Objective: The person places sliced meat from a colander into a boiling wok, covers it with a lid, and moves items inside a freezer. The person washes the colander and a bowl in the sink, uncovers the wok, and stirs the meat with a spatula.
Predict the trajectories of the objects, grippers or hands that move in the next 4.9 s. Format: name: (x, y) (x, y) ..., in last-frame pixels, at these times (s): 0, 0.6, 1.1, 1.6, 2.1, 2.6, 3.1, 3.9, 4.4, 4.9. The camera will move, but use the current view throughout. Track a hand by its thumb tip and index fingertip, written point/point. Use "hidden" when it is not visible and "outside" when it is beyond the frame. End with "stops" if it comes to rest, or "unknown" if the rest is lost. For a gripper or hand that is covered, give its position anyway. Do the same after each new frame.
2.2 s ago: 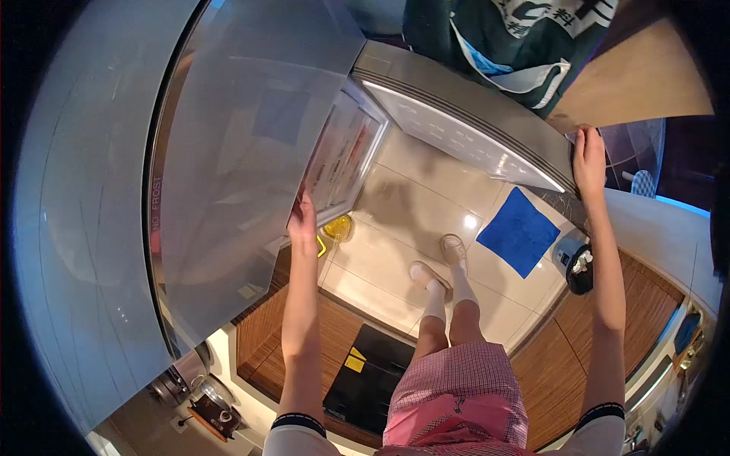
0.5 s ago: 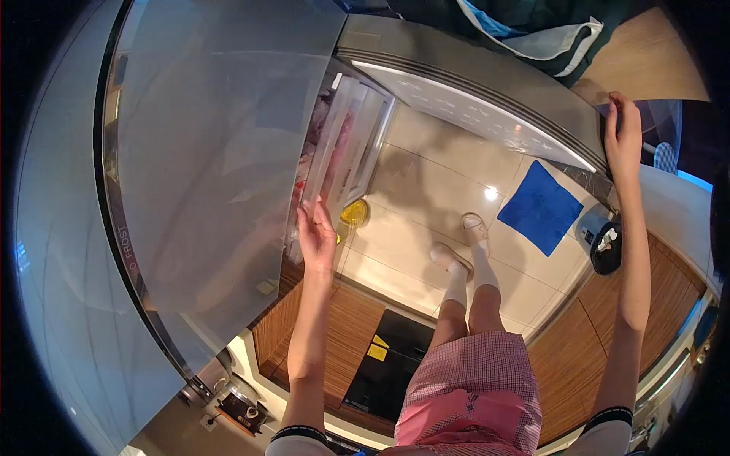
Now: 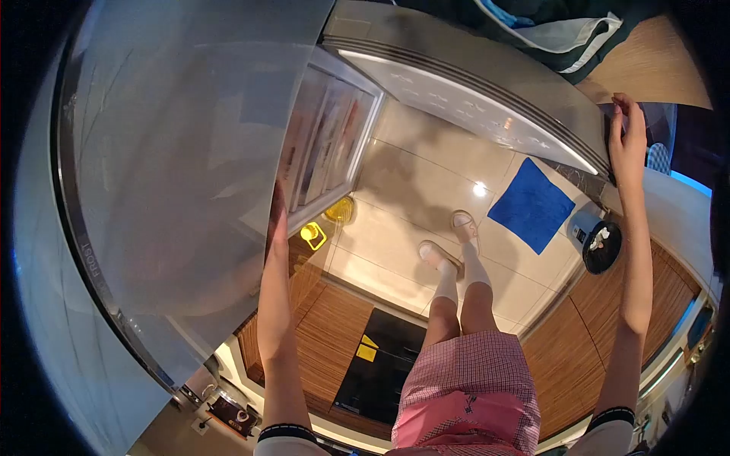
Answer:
grey freezer door: (477, 96) (488, 101) (486, 100) (485, 99) (485, 97) (491, 105) (555, 130) (595, 148) (475, 95) (433, 118)
clear freezer drawer with bagged meat: (297, 142) (279, 162) (279, 162) (279, 162) (279, 162) (279, 162) (279, 162) (279, 162) (279, 162) (314, 157)
clear freezer drawer with white and red bags: (346, 139) (345, 141) (349, 147) (362, 149) (362, 148) (355, 139) (354, 147) (354, 147) (354, 147) hidden
left hand: (282, 190)/(286, 178) (328, 170)/(328, 165) (334, 174)/(341, 172) (359, 184)/(367, 176) (371, 171)/(373, 166) (346, 159)/(350, 155) (370, 228)/(378, 227) (450, 280)/(452, 268) (322, 295)/(307, 287) (286, 277)/(285, 269)
right hand: (619, 107)/(620, 96) (623, 107)/(625, 91) (615, 105)/(614, 93) (613, 105)/(609, 97) (615, 107)/(609, 99) (609, 113)/(607, 106) (599, 167)/(609, 159) (621, 183)/(621, 179) (568, 173)/(564, 156) (271, 171)/(268, 162)

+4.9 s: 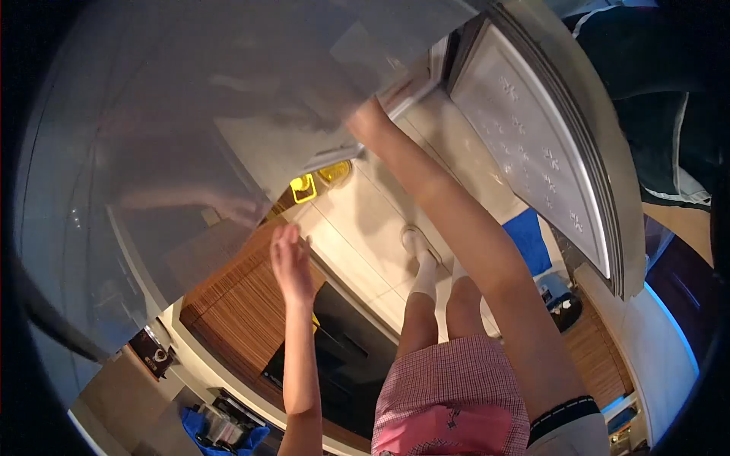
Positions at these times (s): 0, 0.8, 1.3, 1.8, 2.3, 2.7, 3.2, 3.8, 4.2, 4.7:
clear freezer drawer with bagged meat: (371, 112) (402, 151) (398, 163) (381, 166) stops
clear plastic food container: hidden (337, 152) (337, 152) (337, 152) (336, 154) (380, 198) (406, 220) (404, 230) (401, 216) (396, 219)
translucent container lid: hidden hidden (334, 149) (334, 149) (333, 150) (379, 187) (404, 211) (401, 219) (387, 119) (396, 212)
left hand: (279, 239)/(276, 224) (352, 213)/(362, 197) (387, 235)/(400, 218) (357, 210)/(326, 183) (301, 192)/(297, 186) (326, 261)/(306, 224) (342, 259)/(352, 238) (344, 258)/(346, 240) (340, 242)/(336, 212) (333, 242)/(331, 218)
right hand: (323, 103)/(323, 92) (426, 145)/(426, 147) (431, 176)/(437, 159) (378, 156)/(377, 126) (361, 114)/(368, 111) (455, 171)/(447, 164) (460, 234)/(477, 185) (469, 224)/(463, 203) (566, 157)/(485, 109) (512, 185)/(489, 157)

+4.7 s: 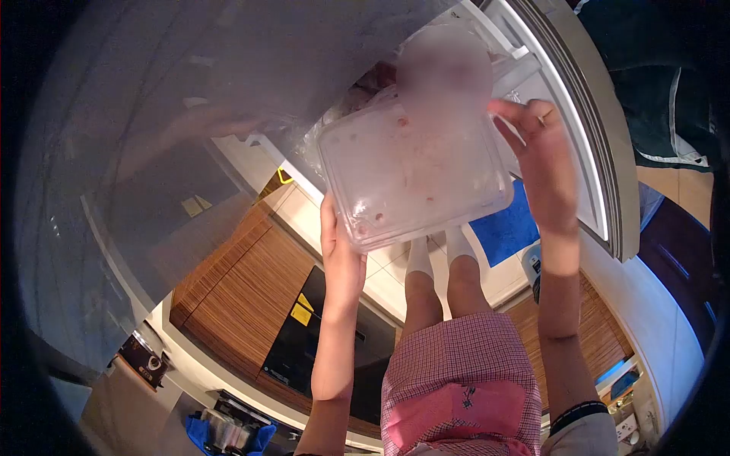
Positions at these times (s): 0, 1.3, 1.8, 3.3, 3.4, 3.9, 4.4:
grey freezer door: (573, 120) (573, 120) (573, 120) (573, 120) (573, 120) (546, 111) (503, 215)
clear freezer drawer with bagged meat: (382, 93) (382, 93) (382, 93) (422, 47) (427, 41) hidden hidden
clear plastic food container: (415, 177) (344, 115) (339, 117) hidden hidden hidden hidden
translucent container lid: (415, 169) (339, 112) (335, 112) hidden hidden hidden hidden
left hand: (341, 210)/(335, 186) (307, 162)/(298, 147) (308, 163)/(291, 152) (411, 238)/(383, 202) (420, 253)/(393, 218) (344, 389)/(323, 375) outside
right hand: (540, 133)/(513, 108) (383, 95)/(380, 65) (384, 96)/(381, 56) (320, 95)/(364, 41) (330, 87)/(367, 38) (636, 223)/(635, 218) (488, 193)/(478, 171)

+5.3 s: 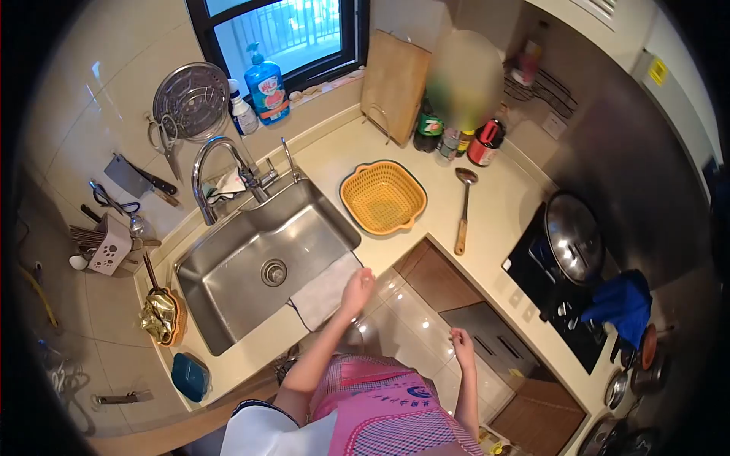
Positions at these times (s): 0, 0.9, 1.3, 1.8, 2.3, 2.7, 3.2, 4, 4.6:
yellow plastic colander: (383, 197) (362, 188) (369, 183) (387, 192) (395, 195) (399, 200) (403, 202) (394, 198) (395, 206)
teal plastic basin: (386, 201) (365, 194) (376, 185) (395, 194) (403, 196) (406, 201) (409, 203) (399, 198) (398, 205)
left hand: (374, 279)/(370, 272) (345, 219)/(332, 201) (345, 212)/(336, 197) (354, 213)/(354, 199) (360, 218)/(358, 204) (364, 223)/(364, 210) (369, 225)/(366, 210) (371, 223)/(362, 208) (373, 231)/(364, 217)
right hand: (456, 334)/(454, 332) (375, 175)/(370, 170) (386, 165)/(384, 161) (402, 175)/(399, 170) (368, 176)/(371, 175) (373, 182)/(375, 181) (383, 182)/(384, 180) (403, 207)/(403, 205) (407, 216)/(408, 215)

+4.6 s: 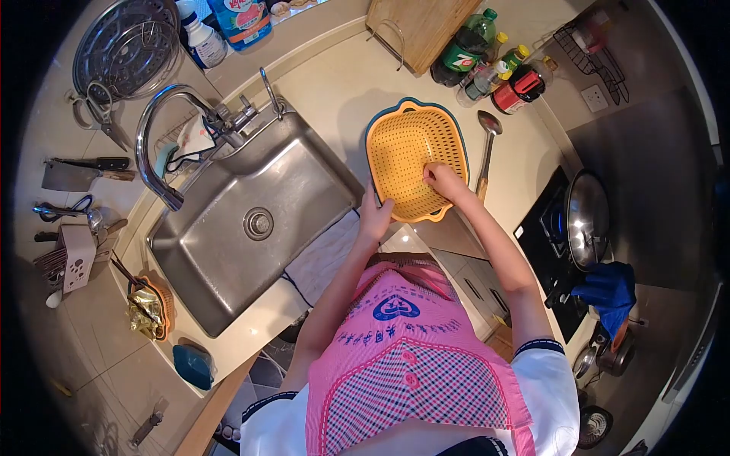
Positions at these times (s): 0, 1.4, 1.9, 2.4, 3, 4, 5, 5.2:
yellow plastic colander: (414, 162) (399, 161) (407, 162) (403, 153) stops
teal plastic basin: (415, 157) (400, 155) (406, 154) (398, 150) stops
steel wok lid: (587, 220) (587, 220) (587, 220) (587, 220) (611, 228) (633, 192) (595, 221) (597, 227)
left hand: (389, 199)/(375, 176) (403, 205)/(385, 191) (432, 185)/(420, 163) (618, 233)/(618, 217) (632, 212)/(624, 210) (645, 181)/(640, 182) (621, 223)/(616, 222) (623, 227)/(617, 227)
right hand: (429, 177)/(429, 176) (428, 170)/(427, 167) (473, 171)/(471, 171) (602, 302)/(598, 304) (610, 299)/(610, 300) (592, 255)/(592, 250) (550, 357)/(551, 358) (541, 359)/(542, 359)

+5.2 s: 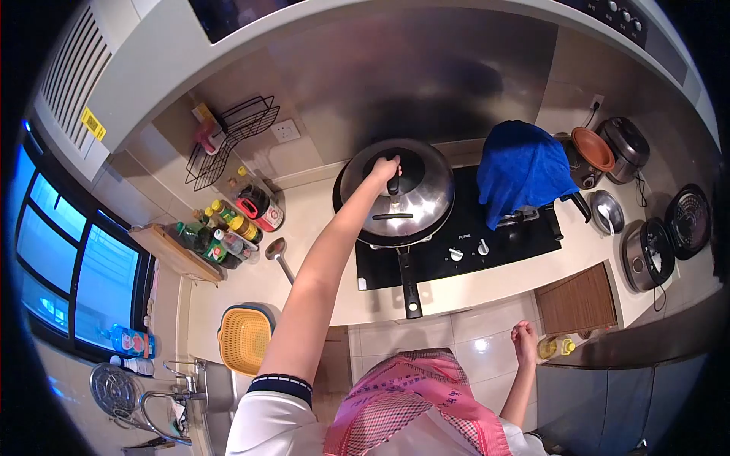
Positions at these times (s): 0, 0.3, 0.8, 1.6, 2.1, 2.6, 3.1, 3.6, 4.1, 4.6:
steel wok lid: (397, 188) (394, 195) (369, 210) (299, 288) stops
left hand: (400, 154)/(399, 163) (399, 163)/(398, 171) (379, 202)/(375, 194) outside unknown
right hand: (519, 324)/(519, 323) (511, 323)/(512, 324) (445, 326)/(445, 327) (253, 340)/(264, 338) (236, 353)/(234, 341) (182, 387)/(186, 380) (176, 376)/(182, 374) (211, 443)/(216, 442) (195, 440)/(203, 441) (205, 446)/(209, 445)

